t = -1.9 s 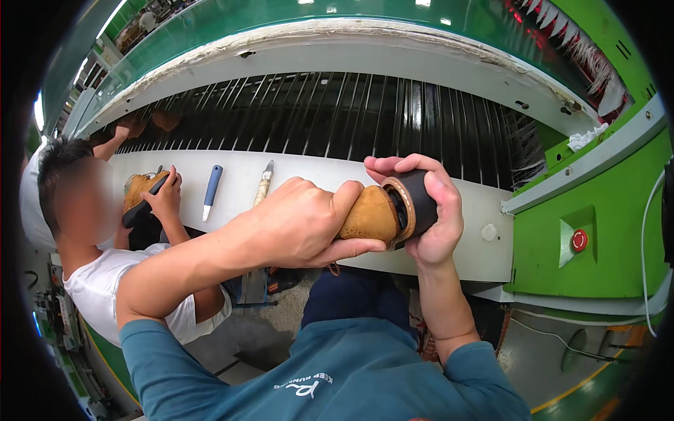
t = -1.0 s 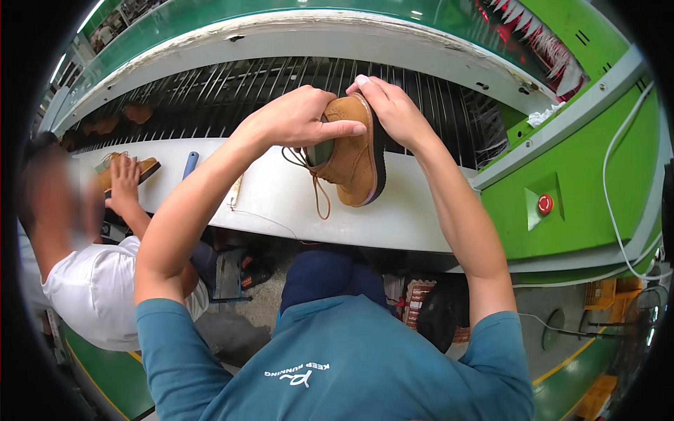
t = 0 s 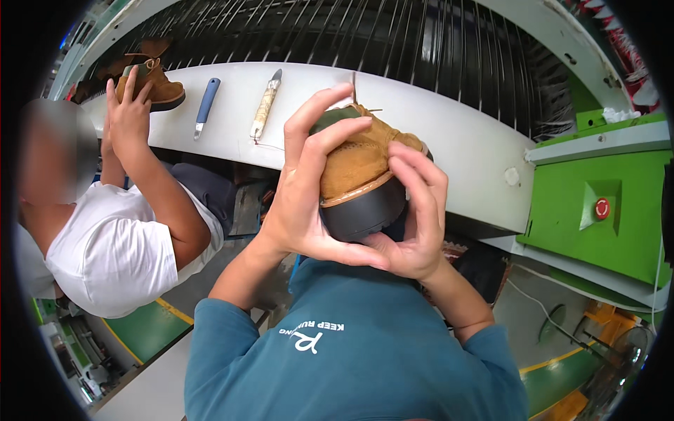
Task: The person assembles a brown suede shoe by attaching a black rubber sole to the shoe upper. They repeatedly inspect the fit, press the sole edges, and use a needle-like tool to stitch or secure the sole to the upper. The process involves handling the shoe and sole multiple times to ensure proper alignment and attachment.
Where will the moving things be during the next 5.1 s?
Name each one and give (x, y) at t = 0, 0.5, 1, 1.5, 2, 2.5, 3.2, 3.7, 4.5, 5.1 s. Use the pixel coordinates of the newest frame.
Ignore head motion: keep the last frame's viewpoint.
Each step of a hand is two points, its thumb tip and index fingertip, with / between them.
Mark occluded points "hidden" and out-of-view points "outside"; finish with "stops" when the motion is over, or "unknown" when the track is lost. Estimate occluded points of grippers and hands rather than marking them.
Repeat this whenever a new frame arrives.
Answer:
brown suede shoe with black sole: (363, 172) (402, 177) (423, 187) (438, 178) (404, 153) (366, 172) (353, 189) (363, 176) (394, 188) (392, 179)
tape-wrapped blade tool with wire: (265, 106) (265, 106) (265, 106) (265, 106) (265, 106) (265, 106) (268, 118) (470, 51) (486, 170) (483, 132)
left hand: (389, 259)/(370, 118) (411, 263)/(423, 129) (418, 250)/(446, 152) (448, 217)/(468, 156) (408, 195)/(409, 138) (391, 231)/(365, 120) (377, 246)/(364, 173) (386, 236)/(376, 150) (411, 243)/(418, 174) (416, 234)/(418, 170)
right hand: (354, 231)/(396, 158) (391, 220)/(424, 188) (418, 215)/(453, 197) (435, 196)/(470, 181) (381, 199)/(420, 77) (370, 209)/(386, 105) (284, 109)/(255, 108) (516, 14)/(467, 4) (579, 118)/(521, 176) (559, 106)/(502, 179)

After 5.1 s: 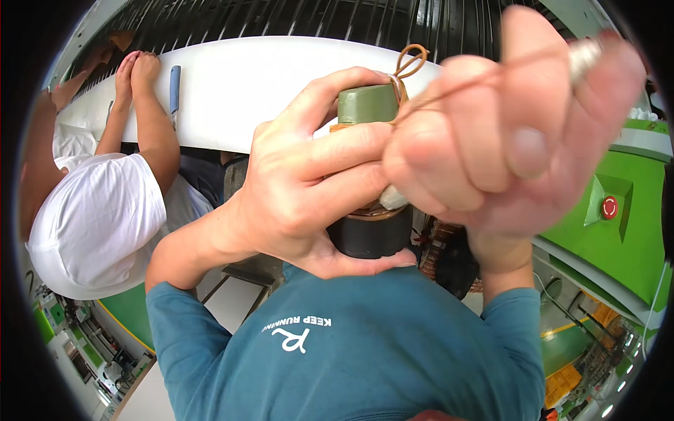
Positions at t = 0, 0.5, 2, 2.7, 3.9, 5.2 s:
brown suede shoe with black sole: (371, 174) (346, 168) (348, 117) (388, 137) (387, 145) (383, 139)
tape-wrapped blade tool with wire: (484, 128) (250, 116) (385, 123) (408, 127) (485, 97) (487, 152)
left hand: (399, 235)/(401, 166) (360, 202)/(353, 131) (330, 153)/(350, 63) (381, 161)/(396, 82) (379, 168)/(398, 113) (379, 166)/(397, 111)
right hand: (586, 104)/(504, 191) outside/(301, 89) (365, 148)/(379, 84) (497, 30)/(430, 108) (526, 14)/(453, 55) (386, 180)/(415, 127)

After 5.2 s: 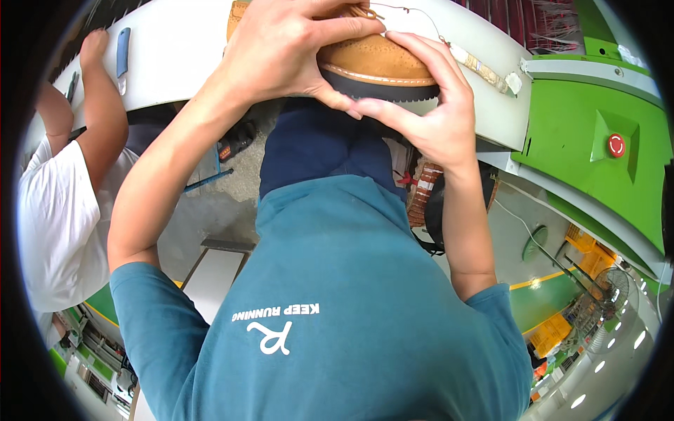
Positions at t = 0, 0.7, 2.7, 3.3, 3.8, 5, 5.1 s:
brown suede shoe with black sole: (356, 55) (355, 50) (307, 7) (335, 64) (346, 91) (328, 105) (329, 102)
left hand: (352, 88)/(371, 21) (367, 100)/(383, 27) outside (309, 108)/(257, 58) (312, 117)/(280, 71) (318, 116)/(317, 62) (317, 117)/(316, 62)
right hand: (363, 104)/(396, 38) (368, 107)/(398, 45) outside (409, 21)/outside (413, 79)/(421, 19) (372, 93)/(338, 54) (372, 83)/(338, 53)

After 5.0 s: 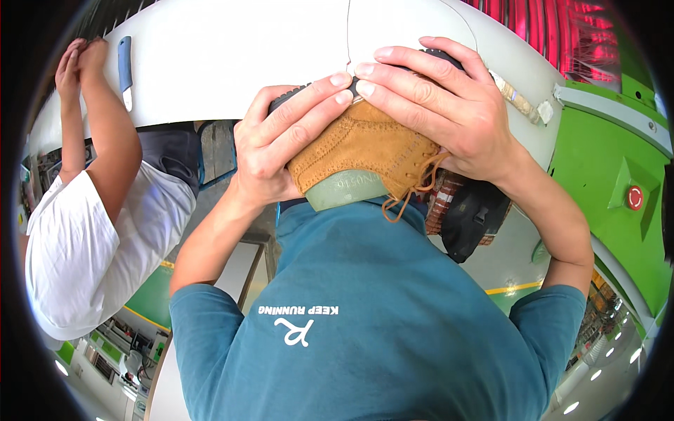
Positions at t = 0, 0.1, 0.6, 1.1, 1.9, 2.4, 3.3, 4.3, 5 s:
brown suede shoe with black sole: (358, 142) (359, 140) (383, 109) (382, 96) (364, 82) (358, 83) (347, 86) (301, 119) (320, 128)
left hand: (345, 148)/(347, 94) (345, 150)/(346, 95) (340, 142)/(332, 72) (321, 127)/(294, 62) (360, 161)/(303, 107) (361, 162)/(318, 113) (284, 168)/(351, 122) (240, 143)/(279, 113) (269, 164)/(280, 127)
right hand: (405, 129)/(371, 87) (406, 120)/(372, 87) (436, 104)/(457, 35) (433, 108)/(461, 17) (416, 6)/outside (381, 8)/outside outside (349, 10)/(357, 35) (410, 15)/(380, 49)

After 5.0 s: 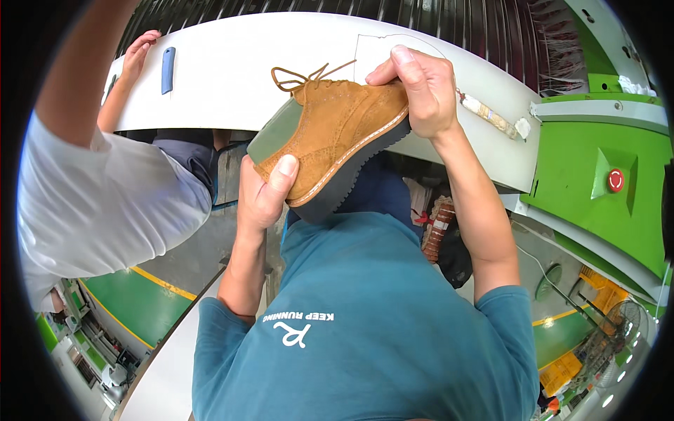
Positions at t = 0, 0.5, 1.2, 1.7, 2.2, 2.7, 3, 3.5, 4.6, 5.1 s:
brown suede shoe with black sole: (332, 137) (334, 132) (404, 136) (471, 178) (467, 156) (557, 111) (532, 26) hidden hidden outside
left hand: (291, 157)/(301, 137) (272, 155)/(289, 131) (380, 217)/(366, 160) (408, 255)/(401, 161) (399, 239)/(400, 164) (425, 200)/(429, 107) (442, 161)/(405, 24) unknown
right hand: (397, 53)/(378, 82) (457, 58)/(407, 50) (452, 79)/(437, 59) (518, 110)/(481, 70) (534, 109)/(501, 55) unknown

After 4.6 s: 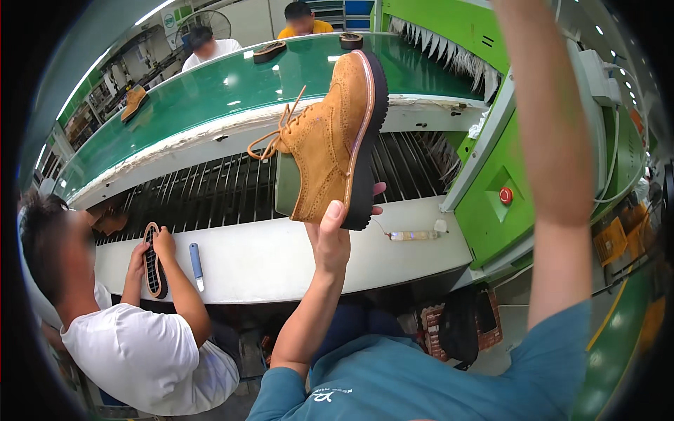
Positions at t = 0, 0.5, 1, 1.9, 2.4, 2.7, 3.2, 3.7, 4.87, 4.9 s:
brown suede shoe with black sole: (332, 147) (316, 161) (316, 175) (303, 264) (315, 256) (346, 260) (349, 258) (357, 263) stops
tape-wrapped blade tool with wire: (414, 236) (414, 236) (414, 236) (414, 236) (399, 232) (411, 217) (360, 232) (364, 237) stops
left hand: (330, 203)/(335, 167) (319, 206)/(328, 178) (298, 215)/(331, 185) (292, 281)/(275, 255) (318, 282)/(328, 240) (349, 283)/(357, 234) (360, 279)/(347, 225) (364, 278)/(345, 231) (362, 285)/(359, 248) (361, 283)/(358, 248)

